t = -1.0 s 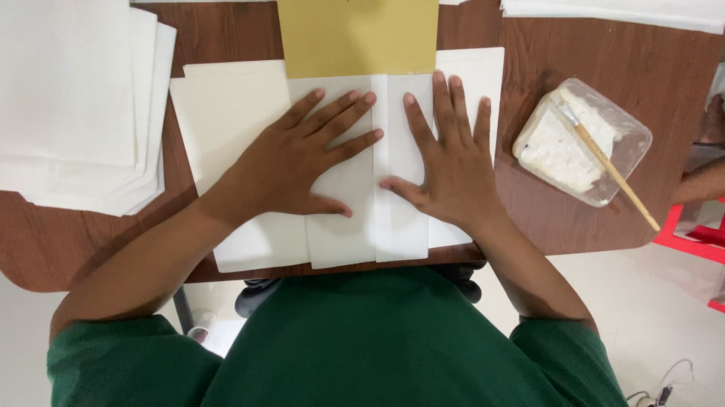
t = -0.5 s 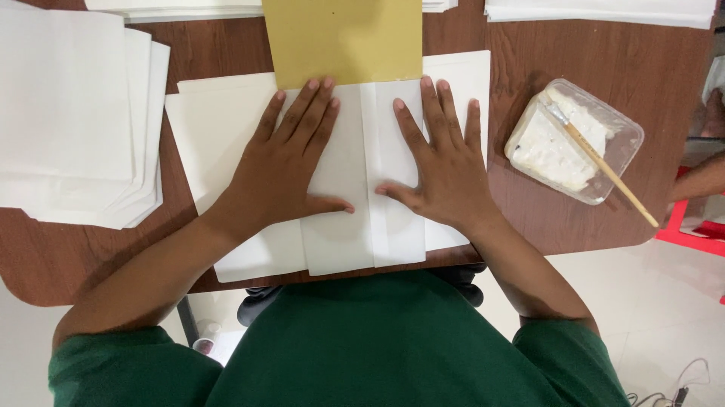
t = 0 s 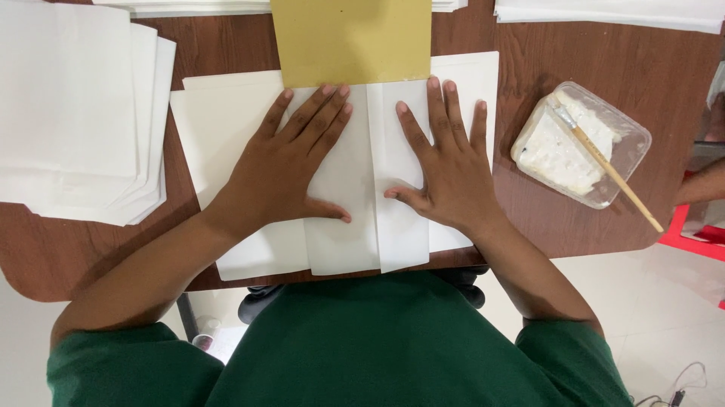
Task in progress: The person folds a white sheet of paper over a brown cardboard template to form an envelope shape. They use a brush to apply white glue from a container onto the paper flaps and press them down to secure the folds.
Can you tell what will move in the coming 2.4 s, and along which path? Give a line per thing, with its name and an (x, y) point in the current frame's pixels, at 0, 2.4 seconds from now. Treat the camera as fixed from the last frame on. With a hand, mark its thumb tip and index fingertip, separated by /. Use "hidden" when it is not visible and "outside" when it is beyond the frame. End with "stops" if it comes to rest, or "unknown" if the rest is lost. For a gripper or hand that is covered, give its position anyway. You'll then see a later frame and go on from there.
right hand: (379, 192)/(402, 104) (324, 325)/(296, 291)

